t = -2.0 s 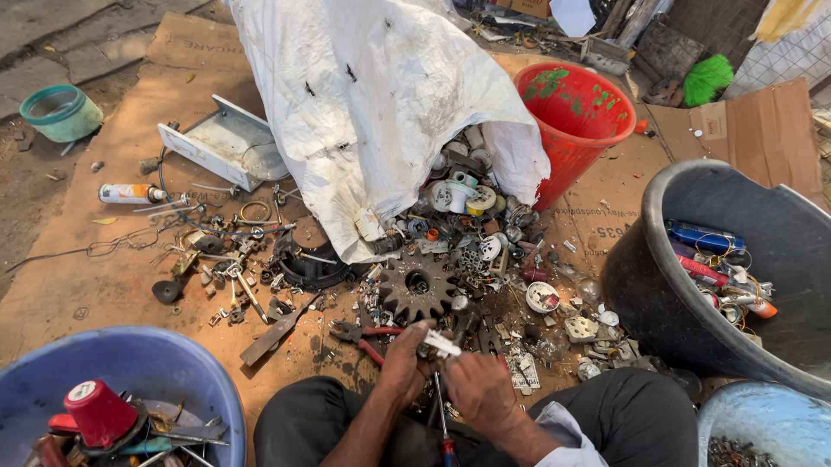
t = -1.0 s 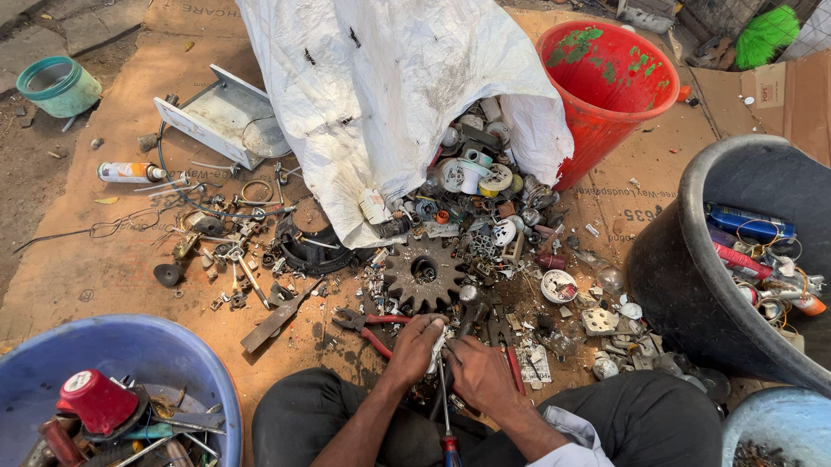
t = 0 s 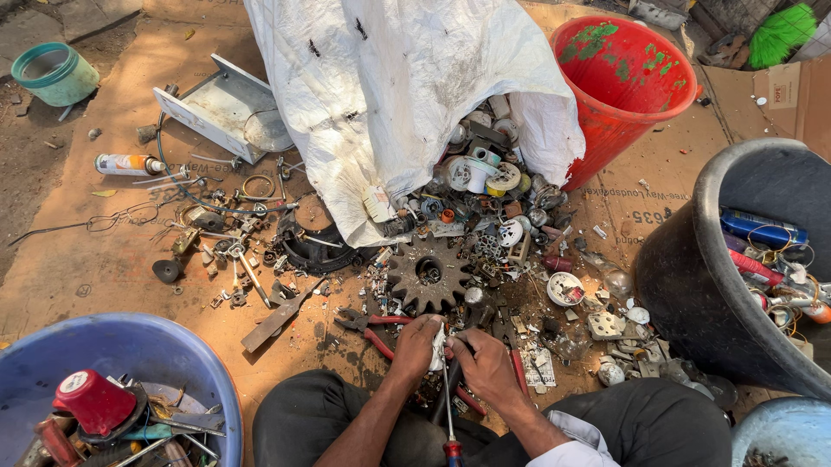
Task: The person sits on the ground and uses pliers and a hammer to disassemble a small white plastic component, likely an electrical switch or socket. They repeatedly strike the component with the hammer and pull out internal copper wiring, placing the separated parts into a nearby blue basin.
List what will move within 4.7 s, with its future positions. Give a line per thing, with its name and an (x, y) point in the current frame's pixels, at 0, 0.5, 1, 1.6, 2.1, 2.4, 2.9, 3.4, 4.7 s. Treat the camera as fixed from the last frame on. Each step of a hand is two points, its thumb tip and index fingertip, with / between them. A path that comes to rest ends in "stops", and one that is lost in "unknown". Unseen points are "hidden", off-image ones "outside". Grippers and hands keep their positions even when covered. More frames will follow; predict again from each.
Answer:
white plastic switch: (438, 349) (438, 347) (439, 346) (440, 347) (422, 332) (403, 324) (404, 328) (407, 324) (441, 328)
dark-handled hammer: (469, 326) (469, 326) (469, 326) (469, 326) (469, 326) (461, 352) (464, 325) (465, 340) (465, 340)
left hand: (435, 319)/(447, 323) (435, 318)/(448, 321) (435, 318)/(447, 320) (436, 317)/(447, 319) (412, 306)/(428, 308) (399, 295)/(404, 292) (402, 299)/(407, 295) (396, 300)/(415, 292) (445, 319)/(444, 314)
right hand: (452, 341)/(453, 348) (452, 341)/(452, 343) (455, 342)/(452, 347) (454, 345)/(452, 342) (485, 323)/(480, 318) (467, 334)/(464, 329) (433, 365)/(456, 343) (479, 344)/(487, 344) (451, 344)/(448, 341)

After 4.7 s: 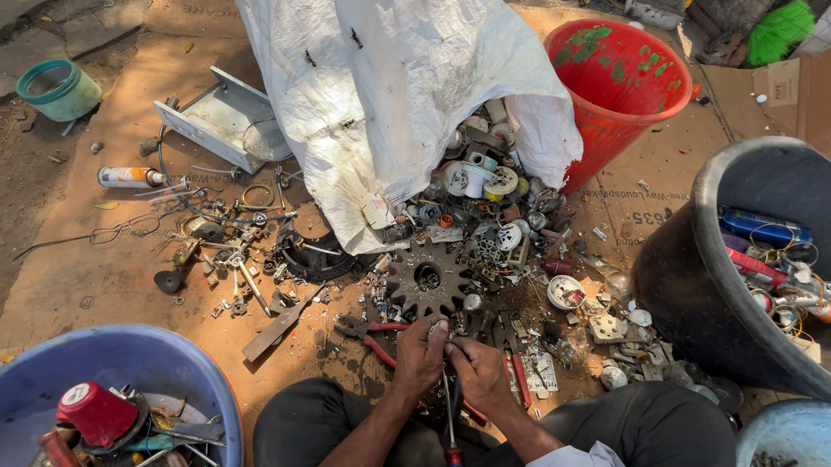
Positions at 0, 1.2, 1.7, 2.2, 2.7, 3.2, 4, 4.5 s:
white plastic switch: (440, 332) (379, 312) (339, 309) (296, 311) (351, 310) (380, 324) (394, 327) (392, 330)
red-handled pliers: (371, 335) (371, 335) (393, 340) (403, 341) (426, 389) (405, 396) (429, 378) (428, 374)
left hand: (443, 323)/(443, 318) (358, 288)/(381, 282) (314, 290)/(341, 283) (262, 292)/(298, 289) (334, 287)/(365, 299) (371, 302)/(391, 313) (386, 314)/(389, 329) (387, 306)/(386, 322)
right hand: (451, 348)/(448, 345) (450, 359)/(462, 363) (417, 380)/(414, 369) (418, 363)/(423, 371) (429, 431)/(403, 411) (422, 446)/(388, 403) (429, 410)/(428, 377) (438, 400)/(435, 354)

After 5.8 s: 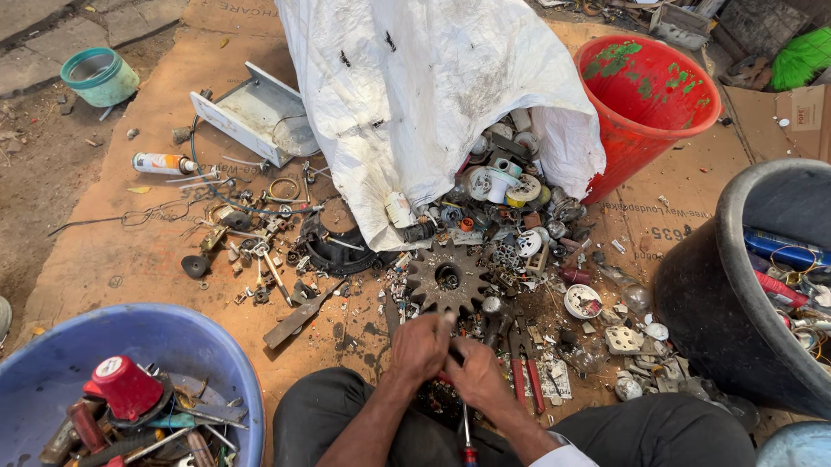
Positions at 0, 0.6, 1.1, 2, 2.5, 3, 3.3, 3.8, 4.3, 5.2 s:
white plastic switch: hidden (410, 314) (408, 316) (413, 322) (417, 320) (418, 321) (423, 353) (433, 348) (440, 345) (453, 340)
dark-handled hammer: (491, 333) (487, 345) (491, 352) (458, 340) stops
black and red pliers: (464, 377) (464, 377) (464, 377) (461, 386) (440, 382) (441, 384) (455, 411) (464, 405) (473, 387) hidden
left hand: (449, 313)/(440, 338) (398, 283)/(395, 294) (390, 282)/(412, 290) (399, 283)/(423, 302) (402, 286)/(428, 308) (409, 297)/(429, 315) (431, 329)/(420, 350) (435, 326)/(437, 348) (436, 314)/(420, 346) (447, 313)/(446, 337)
right hand: (442, 352)/(447, 359) (486, 376)/(490, 382) (498, 392)/(505, 380) (484, 451)/(450, 396) (472, 437)/(457, 424) (472, 441)/(465, 428) (493, 446)/(484, 439) (512, 433)/(494, 437) (499, 433)/(491, 409) (461, 351)/(457, 356)

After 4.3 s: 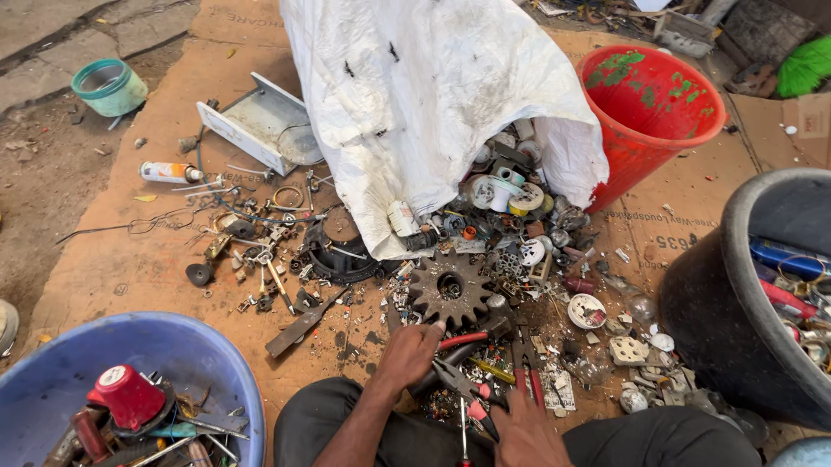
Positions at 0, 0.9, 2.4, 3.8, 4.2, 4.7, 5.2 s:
white plastic switch: (444, 354) (456, 349) (452, 356) (448, 361) (449, 353) (447, 349) (463, 336)
left hand: (440, 323)/(423, 355) (451, 321)/(450, 346) (438, 318)/(453, 345) (441, 315)/(448, 345) (435, 312)/(454, 332) stops
right hand: (503, 444)/(495, 419) (464, 360)/(460, 365) (465, 364)/(462, 356) (460, 361)/(457, 354) (480, 357)/(475, 350) (473, 343)/(465, 339) (474, 346)/(472, 328)

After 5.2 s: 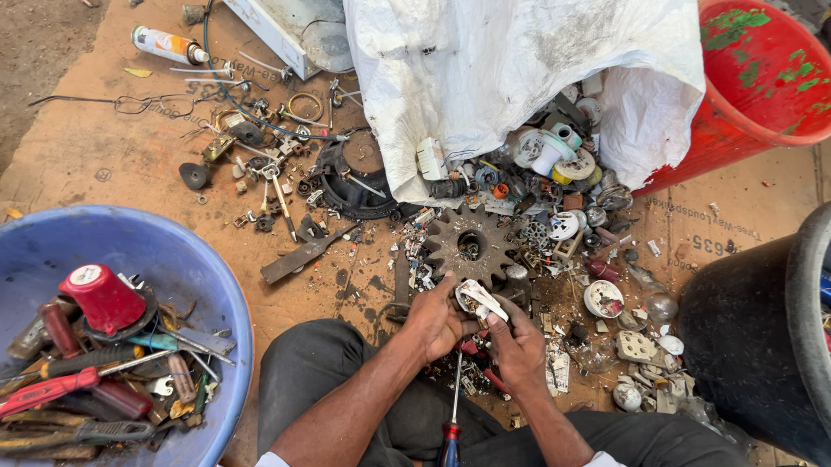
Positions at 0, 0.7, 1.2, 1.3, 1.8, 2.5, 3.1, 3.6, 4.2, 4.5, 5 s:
white plastic switch: (480, 301) (491, 302) (502, 309) (499, 304) (495, 301) stops
left hand: (449, 276)/(474, 289) (482, 301)/(494, 295) (493, 320)/(497, 295) (488, 312)/(494, 288) (459, 276)/(484, 285) (488, 311)/(483, 304) (486, 306)/(480, 292) (482, 302)/(477, 287) (485, 311)/(476, 300) stops
right hand: (492, 315)/(492, 294) (520, 304)/(501, 317) (526, 302)/(513, 313) (527, 301)/(509, 311) (503, 317)/(510, 298) (496, 319)/(508, 301) (505, 316)/(507, 301) (496, 319)/(497, 319) (498, 311)/(486, 327) (497, 314)/(488, 326) (496, 321)/(490, 327)

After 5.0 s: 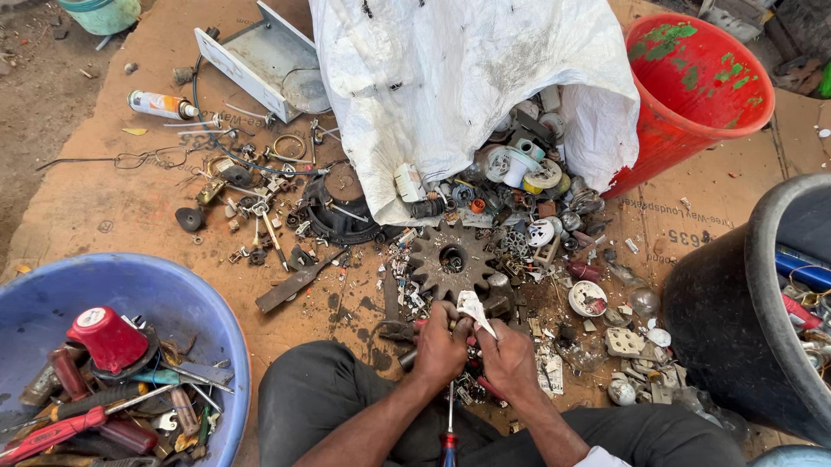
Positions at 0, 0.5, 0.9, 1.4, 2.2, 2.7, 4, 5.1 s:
white plastic switch: (474, 311) (545, 280) (487, 295) (480, 303) (487, 336) hidden hidden hidden
black and red pliers: (479, 366) (479, 366) (479, 366) (479, 366) (479, 366) (479, 366) (479, 366) (478, 348)
small metal contact: (453, 324) (372, 332) (408, 313) hidden hidden hidden hidden hidden
left hand: (467, 321)/(458, 317) (389, 292)/(387, 287) (382, 266)/(409, 275) (266, 245)/(297, 231) (438, 308)/(457, 313) (427, 292)/(436, 300) (420, 284)/(429, 295) (432, 298)/(430, 301)
right hand: (482, 331)/(477, 338) (535, 298)/(533, 303) (490, 312)/(479, 323) (484, 317)/(474, 329) (498, 354)/(499, 366) outside (577, 317)/(574, 309) (465, 377)/(479, 379)

